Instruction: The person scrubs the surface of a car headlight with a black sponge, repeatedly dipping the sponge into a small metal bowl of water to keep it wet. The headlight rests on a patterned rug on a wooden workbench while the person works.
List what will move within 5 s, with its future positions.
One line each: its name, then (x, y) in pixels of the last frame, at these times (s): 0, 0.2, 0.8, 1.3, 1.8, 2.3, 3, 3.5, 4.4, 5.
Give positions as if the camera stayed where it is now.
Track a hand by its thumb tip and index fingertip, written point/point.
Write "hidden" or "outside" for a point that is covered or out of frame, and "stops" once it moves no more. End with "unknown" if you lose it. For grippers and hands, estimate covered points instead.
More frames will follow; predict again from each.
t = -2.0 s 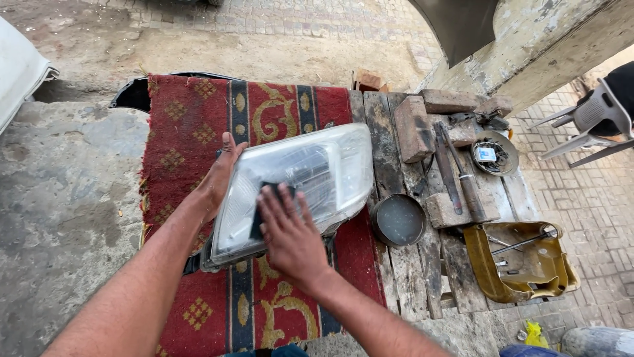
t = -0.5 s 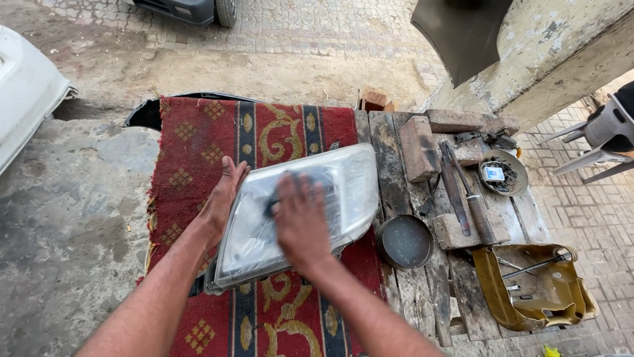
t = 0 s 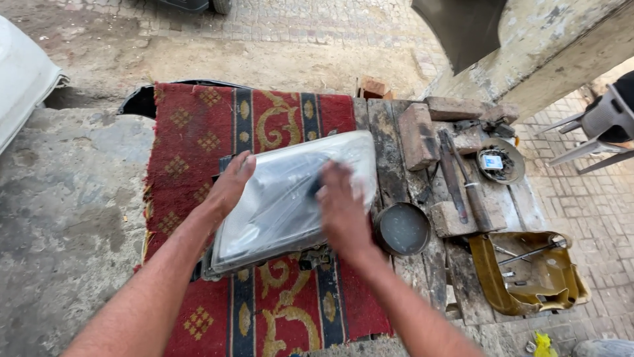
cloudy car headlight: (292, 200) (291, 199) (291, 199) (295, 197) (291, 192) (288, 185) (289, 189) (298, 200) (298, 200) (293, 192)
black sanding sponge: (324, 186) (323, 198) (342, 184) (333, 199) (346, 168) (361, 140) (364, 160) (341, 141) (355, 143) (349, 167)
left hand: (259, 156)/(250, 154) (265, 166)/(249, 154) (257, 163)/(251, 152) (285, 162)/(257, 148) (276, 150)/(269, 141) (267, 143)/(265, 135) (265, 143)/(264, 137) (283, 163)/(279, 152) (287, 164)/(281, 151) (280, 150)/(276, 142)
right hand: (324, 190)/(323, 164) (319, 208)/(312, 182) (342, 188)/(345, 163) (329, 210)/(331, 181) (347, 170)/(347, 151) (365, 139)/(368, 129) (365, 163)/(361, 151) (346, 139)/(335, 137) (358, 145)/(352, 136) (345, 173)/(346, 153)

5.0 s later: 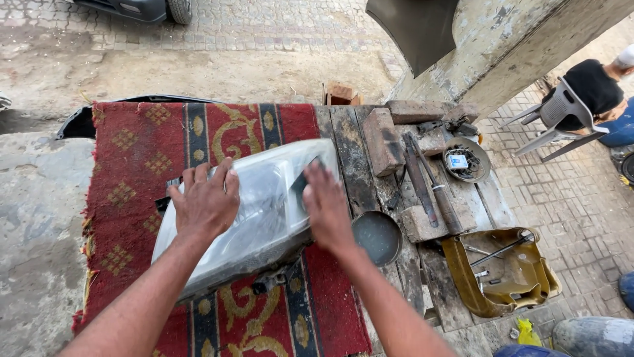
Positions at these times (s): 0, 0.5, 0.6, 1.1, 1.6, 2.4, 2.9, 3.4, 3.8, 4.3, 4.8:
black sanding sponge: (307, 181) (296, 182) (284, 194) (305, 179) (298, 186) (321, 167) (330, 144) (313, 139) (284, 153) (292, 166) (301, 186)
left hand: (230, 169)/(229, 160) (223, 159)/(221, 155) (224, 157)/(220, 154) (229, 158)/(223, 160) (228, 157)/(222, 158) (224, 159)/(218, 158) (227, 155)/(219, 157) (229, 158)/(220, 157) (234, 165)/(223, 160) (242, 172)/(230, 164) (244, 176)/(231, 164)
right hand: (302, 189)/(303, 167) (291, 190)/(293, 165) (277, 210)/(272, 183) (308, 183)/(309, 160) (297, 200)/(292, 175) (322, 173)/(325, 154) (333, 142)/(329, 135) (315, 140)/(307, 140) (289, 151)/(278, 148) (291, 174)/(286, 154) (292, 195)/(296, 170)

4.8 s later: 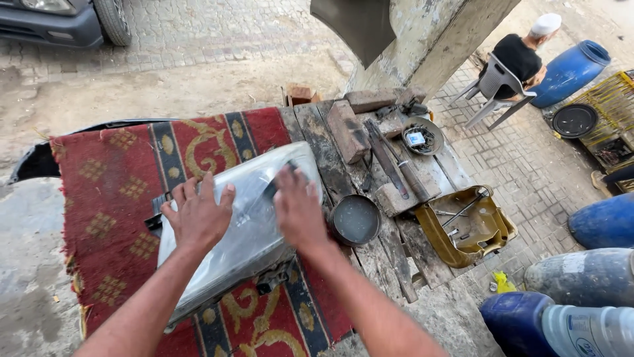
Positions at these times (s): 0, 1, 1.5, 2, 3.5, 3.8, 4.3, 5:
cloudy car headlight: (241, 226) (253, 237) stops
black sanding sponge: (281, 183) (282, 190) (248, 199) (222, 261) (267, 218) (250, 226) (280, 206) (268, 231)
left hand: (225, 183)/(209, 176) (223, 183)/(232, 188) (190, 176)/(222, 177) (181, 183)/(220, 180) (190, 183)/(222, 184) (195, 182)/(224, 184) (199, 185)/(221, 184) (206, 184)/(226, 187)
right hand: (275, 192)/(274, 170) (279, 202)/(277, 180) (249, 208)/(244, 188) (225, 289)/(209, 257) (260, 237)/(255, 208) (243, 244)/(243, 213) (261, 220)/(275, 191) (235, 258)/(262, 217)

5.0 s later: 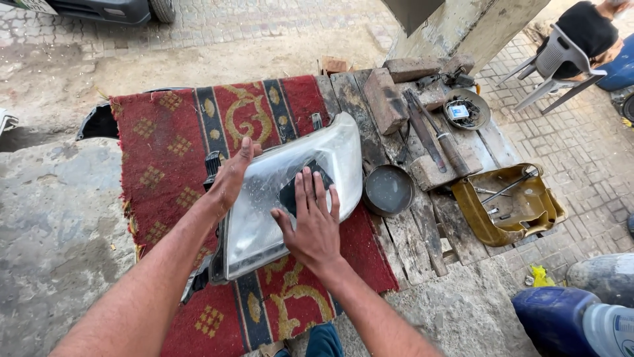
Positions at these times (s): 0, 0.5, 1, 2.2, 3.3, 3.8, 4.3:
black sanding sponge: (303, 189) (320, 164) (296, 187) (274, 218) stops
right hand: (271, 211)/(297, 176) (291, 177)/(316, 149) (259, 213)/(287, 173) (307, 181)/(329, 147) (266, 225)/(282, 174) (356, 192)/(332, 162) (345, 203)/(310, 179)

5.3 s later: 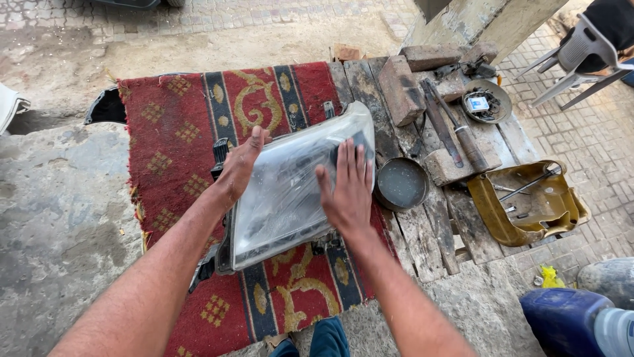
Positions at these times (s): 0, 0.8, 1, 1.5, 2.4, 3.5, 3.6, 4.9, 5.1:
cloudy car headlight: (297, 188) (294, 190) (295, 188) (297, 187) (297, 190) (288, 180) stops
black sanding sponge: (346, 161) (319, 165) (333, 156) (314, 163) (288, 158) (316, 175) (328, 171) (333, 143) (260, 203)
left hand: (257, 128)/(271, 130) (255, 128)/(269, 132) (256, 129)/(270, 133) (256, 127)/(268, 130) (235, 120)/(260, 127) (259, 138)/(256, 128) (255, 134)/(255, 127) stops
right hand: (315, 168)/(341, 144) (288, 188)/(309, 154) (313, 174)/(328, 143) (285, 186)/(304, 154) (289, 168)/(278, 158) (307, 201)/(315, 166) (303, 190)/(325, 157) (322, 157)/(330, 131) (237, 261)/(243, 200)

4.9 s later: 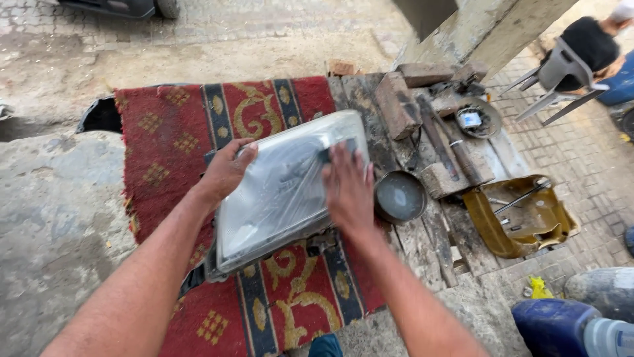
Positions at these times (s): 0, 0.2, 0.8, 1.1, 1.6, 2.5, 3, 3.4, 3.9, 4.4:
cloudy car headlight: (289, 190) (286, 192) (289, 191) (294, 190) (289, 190) (284, 190) (285, 190) (291, 188) (290, 192) (300, 201)
black sanding sponge: (337, 157) (266, 217) (279, 168) (303, 154) (259, 193) (335, 184) (354, 156) (360, 156) (350, 140) (339, 136)
left hand: (256, 146)/(256, 141) (256, 147)/(254, 144) (228, 125)/(259, 145) (231, 123)/(265, 139) (222, 128)/(244, 131) (234, 130)/(242, 136) (236, 126)/(248, 139) (242, 119)/(256, 138) (240, 127)/(259, 147) (267, 155)/(271, 155)
right hand: (326, 170)/(333, 144) (242, 276)/(248, 213) (247, 198)/(267, 157) (265, 187)/(279, 151) (236, 237)/(245, 180) (316, 214)/(326, 177) (347, 152)/(359, 137) (357, 153)/(364, 139) (342, 157)/(344, 134) (323, 146)/(331, 130)

